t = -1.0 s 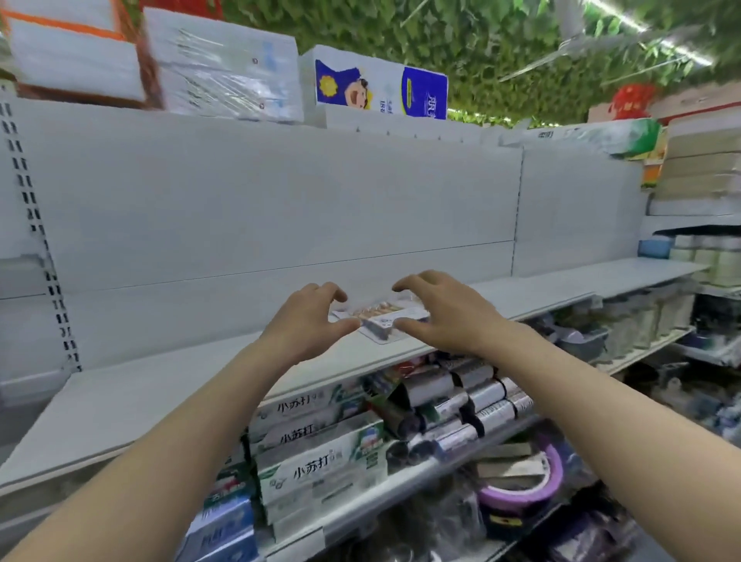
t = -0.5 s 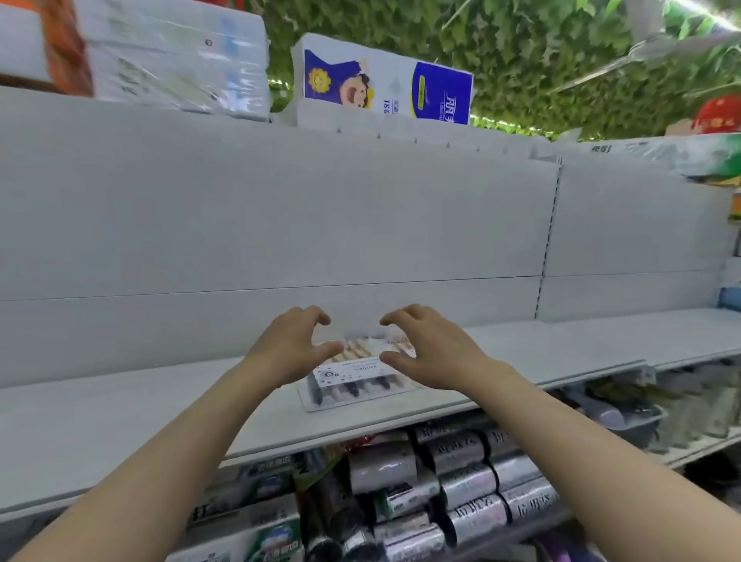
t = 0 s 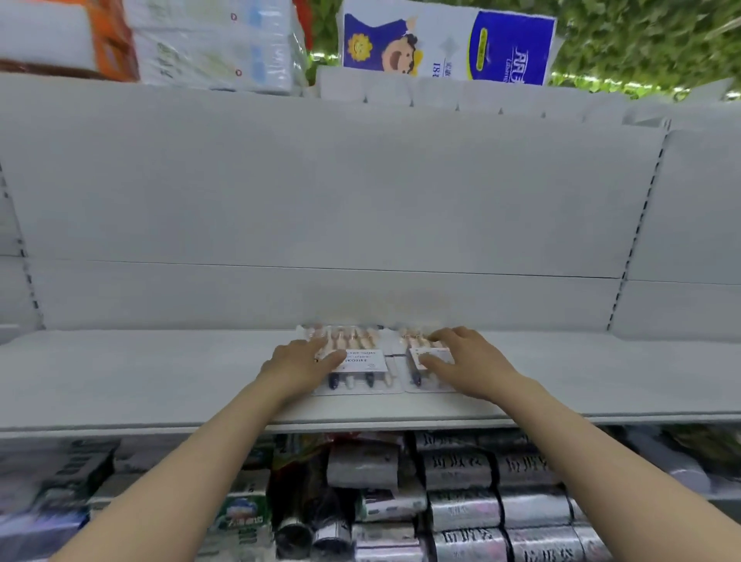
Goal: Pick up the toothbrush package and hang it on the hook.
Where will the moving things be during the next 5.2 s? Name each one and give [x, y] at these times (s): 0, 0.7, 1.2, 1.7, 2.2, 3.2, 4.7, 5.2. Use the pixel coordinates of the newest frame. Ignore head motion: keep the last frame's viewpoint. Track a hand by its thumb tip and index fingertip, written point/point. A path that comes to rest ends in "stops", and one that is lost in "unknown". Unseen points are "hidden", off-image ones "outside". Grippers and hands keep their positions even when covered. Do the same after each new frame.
white six-pack of toothbrushes: [347, 359] [336, 381] [327, 381] [318, 382] [320, 381] outside hidden outside
white six-pack of toothbrushes: [438, 358] [448, 382] [456, 387] [456, 393] [471, 385] outside outside outside
left hand: [345, 352]/[325, 338] [343, 389]/[314, 370] [340, 399]/[262, 379] [332, 433]/[232, 398] [318, 480]/[269, 455] unknown
right hand: [422, 353]/[430, 336] [433, 382]/[441, 358] [439, 392]/[489, 365] [441, 399]/[501, 365] [471, 393]/[521, 373] outside outside outside

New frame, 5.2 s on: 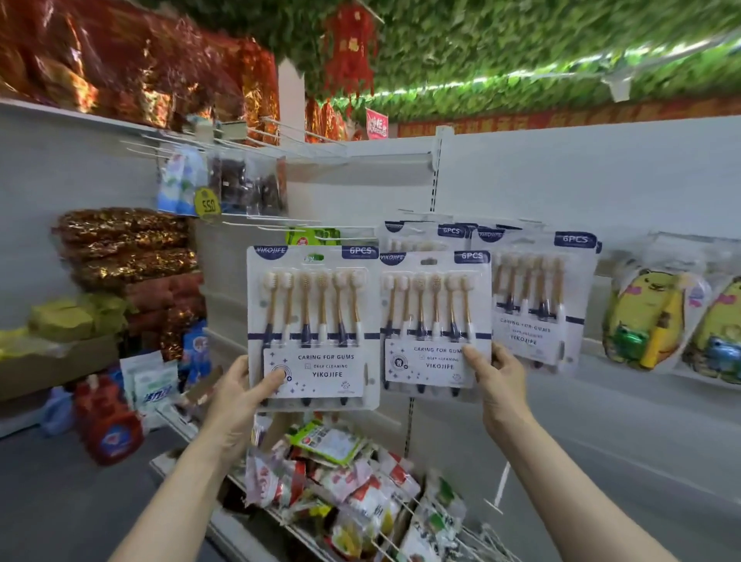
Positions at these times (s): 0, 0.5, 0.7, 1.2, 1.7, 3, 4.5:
white six-pack of toothbrushes: [314, 328] [312, 284] [318, 279] [319, 281] [338, 290] [512, 305] [515, 294]
white six-pack of toothbrushes: [434, 323] [419, 285] [418, 280] [417, 284] [420, 281] [407, 277] [407, 277]
left hand: [286, 372]/[278, 352] [283, 320]/[285, 306] [289, 314]/[291, 299] [289, 310]/[292, 296] [305, 318]/[310, 303] [476, 343]/[472, 330] [482, 326]/[464, 317]
right hand: [464, 348]/[468, 341] [430, 307]/[442, 307] [429, 297]/[442, 299] [426, 305]/[434, 307] [431, 306]/[455, 310] [565, 261]/[576, 267] [561, 264]/[583, 267]

